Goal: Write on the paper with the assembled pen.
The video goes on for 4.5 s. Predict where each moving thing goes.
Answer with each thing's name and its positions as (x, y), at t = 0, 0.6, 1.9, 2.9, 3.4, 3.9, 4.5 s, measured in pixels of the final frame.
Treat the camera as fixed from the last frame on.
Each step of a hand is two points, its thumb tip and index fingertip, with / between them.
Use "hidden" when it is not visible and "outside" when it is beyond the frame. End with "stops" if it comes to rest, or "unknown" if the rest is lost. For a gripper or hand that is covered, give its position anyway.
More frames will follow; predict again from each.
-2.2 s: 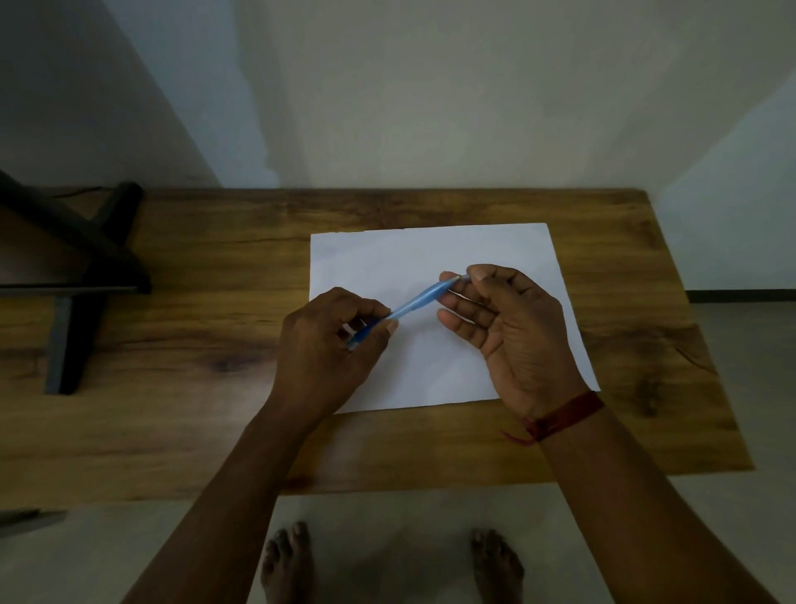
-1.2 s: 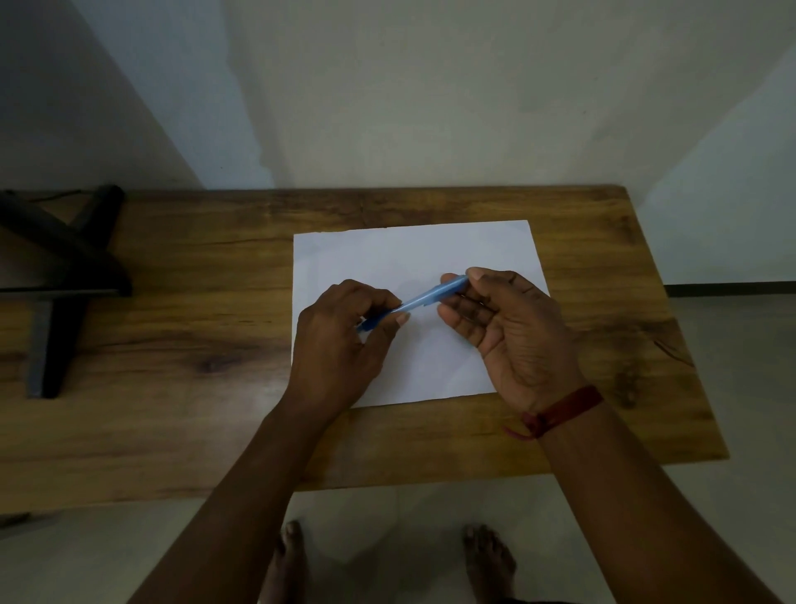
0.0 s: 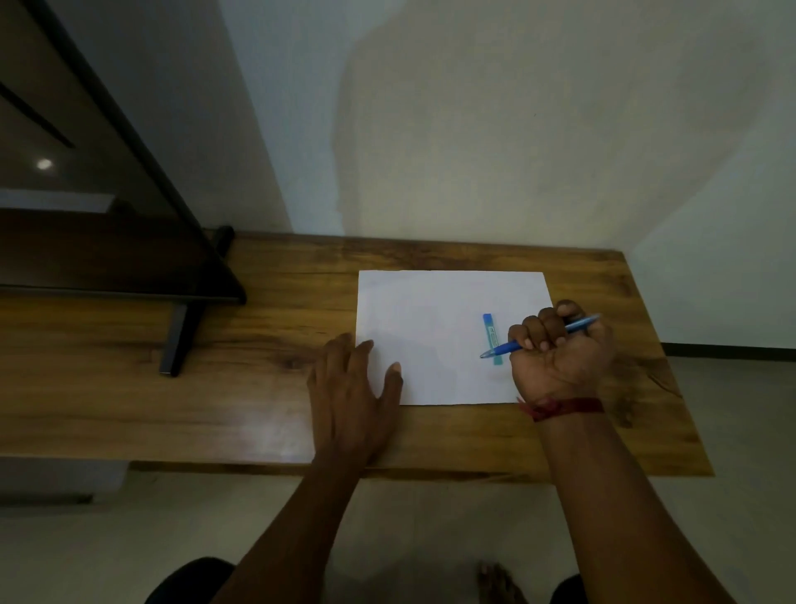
blue mechanical pen: (540, 338) (532, 328) (524, 330) (532, 328) (533, 330) (528, 326) (526, 329)
left hand: (396, 366)/(368, 345) (411, 372)/(379, 329) stops
right hand: (574, 311)/(558, 312) (577, 297)/(551, 302) (563, 296)/(545, 298) (568, 301)/(546, 296) (576, 298)/(543, 295) (571, 298)/(539, 294) (565, 298)/(538, 294)

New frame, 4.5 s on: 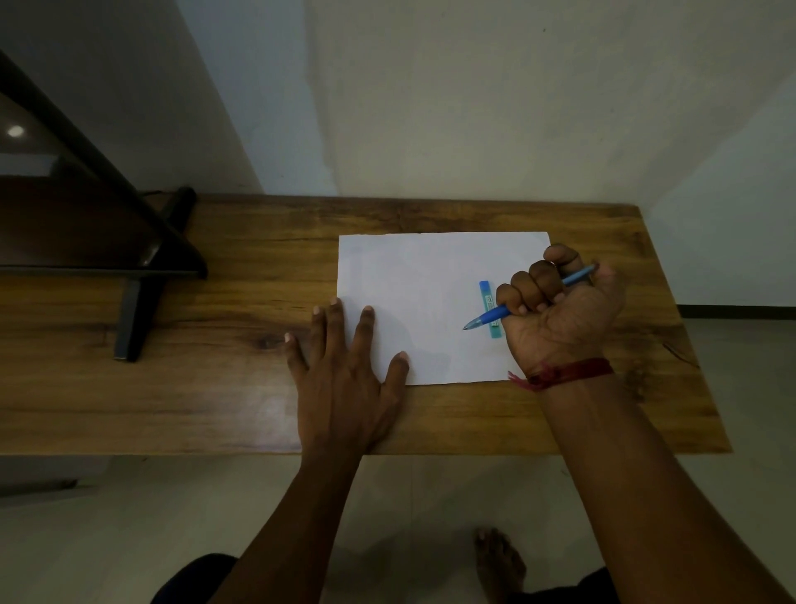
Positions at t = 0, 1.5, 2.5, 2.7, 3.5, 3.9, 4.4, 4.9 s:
blue mechanical pen: (530, 298) (517, 296) (515, 297) (513, 300) stops
left hand: (400, 351)/(362, 307) (406, 329)/(373, 280) stops
right hand: (576, 261)/(545, 257) (560, 260)/(529, 258) (567, 257)/(528, 260) (547, 267)/(525, 258) (545, 263)/(514, 251) (548, 262)/(514, 250) stops

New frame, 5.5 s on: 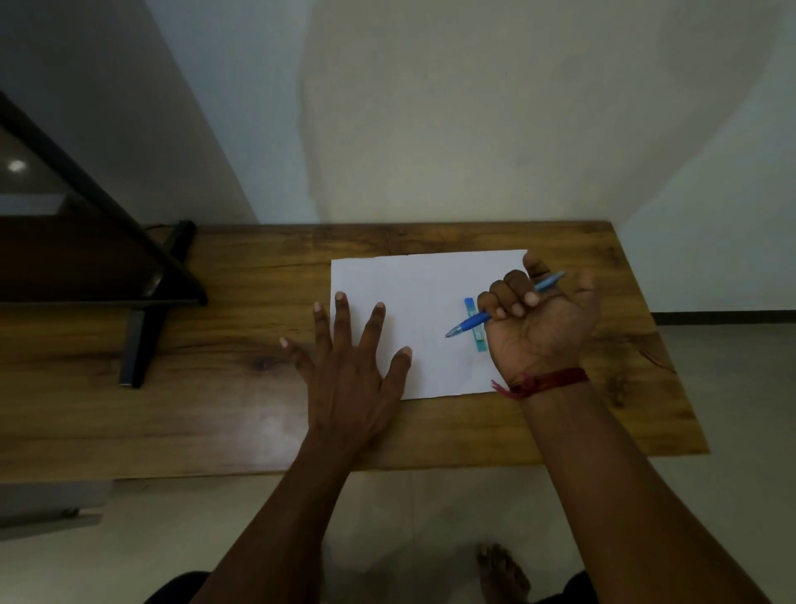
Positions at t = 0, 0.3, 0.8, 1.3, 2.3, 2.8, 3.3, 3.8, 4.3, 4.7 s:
blue mechanical pen: (505, 305) (510, 284) (518, 301) (505, 306) (498, 313) stops
right hand: (558, 269)/(525, 262) (561, 256)/(539, 253) (556, 272)/(538, 281) (551, 274)/(528, 285) (537, 280)/(522, 290) (532, 281)/(515, 287) (537, 279)/(521, 287) stops

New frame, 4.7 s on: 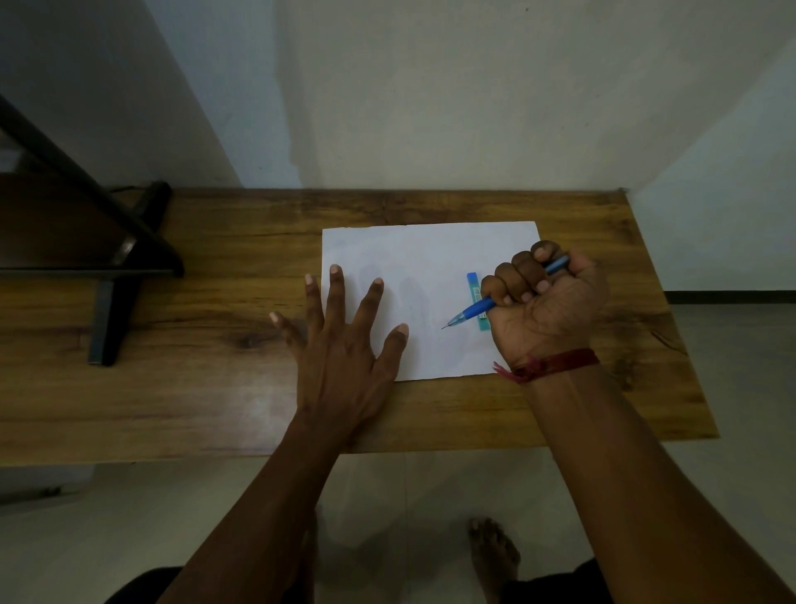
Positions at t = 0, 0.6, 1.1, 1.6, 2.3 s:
blue mechanical pen: (507, 293) (490, 274) (455, 274) (419, 298) (407, 307)
left hand: (401, 324)/(371, 275) (400, 316)/(370, 267) (380, 307)/(350, 257) (372, 312)/(348, 265) (362, 320)/(349, 274)
right hand: (548, 255)/(538, 260) (504, 242)/(495, 219) (442, 255)/(453, 235) (413, 270)/(422, 261) (399, 276)/(410, 271)

